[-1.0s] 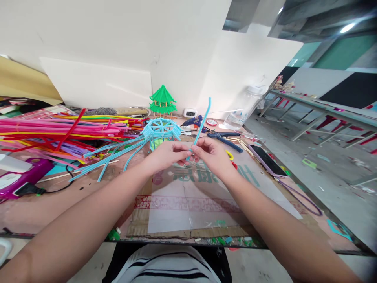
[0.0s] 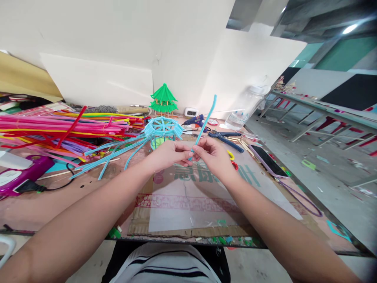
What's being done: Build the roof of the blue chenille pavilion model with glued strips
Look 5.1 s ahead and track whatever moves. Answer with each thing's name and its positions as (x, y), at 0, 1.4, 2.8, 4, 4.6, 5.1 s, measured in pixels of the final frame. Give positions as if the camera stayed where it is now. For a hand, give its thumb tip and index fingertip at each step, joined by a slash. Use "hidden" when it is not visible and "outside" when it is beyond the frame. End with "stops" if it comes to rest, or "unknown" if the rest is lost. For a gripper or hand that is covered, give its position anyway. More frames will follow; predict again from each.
long blue chenille strip: (204, 127) (202, 129) (206, 123) (193, 115) (197, 110) (209, 121)
red and yellow scissors: (232, 159) (232, 159) (232, 159) (212, 157) (226, 151) (216, 162)
left hand: (196, 156)/(197, 156) (195, 157)/(195, 148) (196, 154)/(195, 159) (193, 145)/(188, 150) (191, 141)/(188, 145) (194, 149)/(192, 153)
right hand: (191, 148)/(197, 150) (195, 145)/(195, 149) (192, 147)/(195, 153) (221, 162)/(209, 148) (221, 158)/(219, 150) (212, 170)/(206, 163)

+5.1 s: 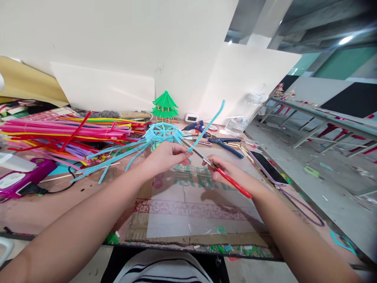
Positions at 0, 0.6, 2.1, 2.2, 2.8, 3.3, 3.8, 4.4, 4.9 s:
long blue chenille strip: (208, 127) (209, 128) hidden hidden (198, 145) (196, 145) (188, 146) (184, 142) (193, 133)
red and yellow scissors: (215, 168) (216, 169) (220, 163) (222, 158) (221, 159) (233, 165) stops
short blue chenille piece: hidden hidden (190, 150) (189, 151) (179, 163) (175, 164) stops
left hand: (193, 155)/(192, 159) (193, 157)/(193, 162) (192, 156)/(192, 159) (191, 157)/(190, 157) (181, 158)/(180, 162) (176, 154)/(177, 156) (174, 151)/(175, 153) (174, 152)/(175, 153) (189, 153)/(187, 153)
right hand: (210, 176)/(205, 169) (212, 175)/(204, 169) (214, 169)/(210, 164) (216, 163)/(214, 158) (223, 161)/(224, 150) (202, 148)/(199, 146) (193, 148)/(192, 150) (186, 143)/(187, 144) (188, 148)/(190, 153)

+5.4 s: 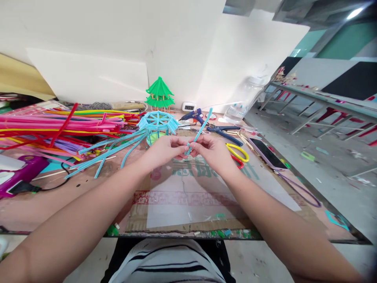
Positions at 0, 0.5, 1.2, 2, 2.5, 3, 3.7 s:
left hand: (191, 148)/(191, 150) (191, 150)/(189, 145) (190, 154)/(191, 155) (190, 150)/(189, 157) (190, 150)/(189, 158) (193, 146)/(194, 150) (191, 154)/(198, 135)

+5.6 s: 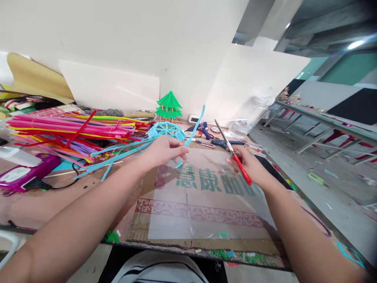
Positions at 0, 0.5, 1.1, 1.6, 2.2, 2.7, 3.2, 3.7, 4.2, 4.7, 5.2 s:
long blue chenille strip: (196, 128) (200, 132) (205, 137) (205, 138) (187, 156) (187, 156) (183, 157) (193, 146) (201, 150) (200, 152) (197, 154)
red and yellow scissors: (233, 155) (218, 170) (218, 171) (218, 170) (220, 162) (217, 162) (229, 167) stops
left hand: (189, 149)/(186, 156) (191, 154)/(187, 161) (192, 158)/(188, 166) (192, 158)/(187, 166) (183, 161)/(180, 166) (175, 156)/(173, 159) (178, 152)/(177, 153) (186, 154)/(186, 151) (190, 159)/(192, 149) (191, 159)/(191, 153) (191, 160)/(193, 157)
right hand: (227, 161)/(226, 150) (213, 176)/(206, 167) (213, 178)/(204, 171) (211, 177)/(204, 172) (213, 166)/(211, 163) (219, 165)/(218, 156) (188, 158)/(181, 155) (192, 151)/(188, 151) (196, 155)/(197, 154) (192, 157)/(193, 159) (191, 157)/(193, 161)

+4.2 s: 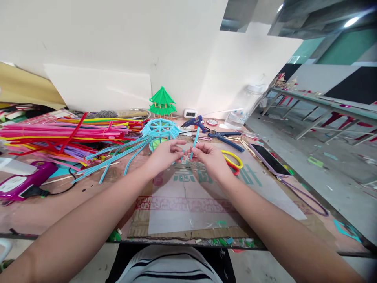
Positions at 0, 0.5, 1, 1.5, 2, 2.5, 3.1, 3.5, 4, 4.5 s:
left hand: (186, 153)/(187, 143) (187, 153)/(187, 148) (186, 155)/(189, 152) (185, 157)/(189, 147) (190, 155)/(189, 160) (190, 158)/(188, 163) (190, 153)/(186, 157) (194, 154)/(190, 157) stops
right hand: (191, 148)/(192, 148) (187, 151)/(189, 153) (186, 151)/(189, 155) (185, 152)/(187, 155) (188, 149)/(192, 155) (190, 147)/(192, 153) (186, 158)/(187, 140) (185, 163)/(186, 145) (185, 160)/(189, 149) (190, 149)/(188, 152)

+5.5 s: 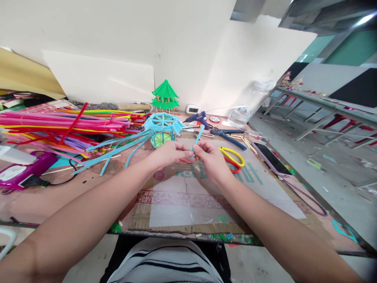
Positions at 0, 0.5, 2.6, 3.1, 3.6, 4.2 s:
long blue chenille strip: (198, 139) (198, 139) (189, 127) (195, 133) stops
red and yellow scissors: (227, 157) (227, 157) (228, 143) (221, 158) stops
left hand: (198, 154)/(195, 156) (199, 154)/(195, 156) (192, 143)/(185, 145) (191, 150)/(190, 152) stops
right hand: (192, 146)/(196, 148) (192, 146)/(195, 148) (227, 152)/(220, 143) (218, 167)/(211, 161) (216, 168)/(211, 164) (215, 168)/(211, 164)

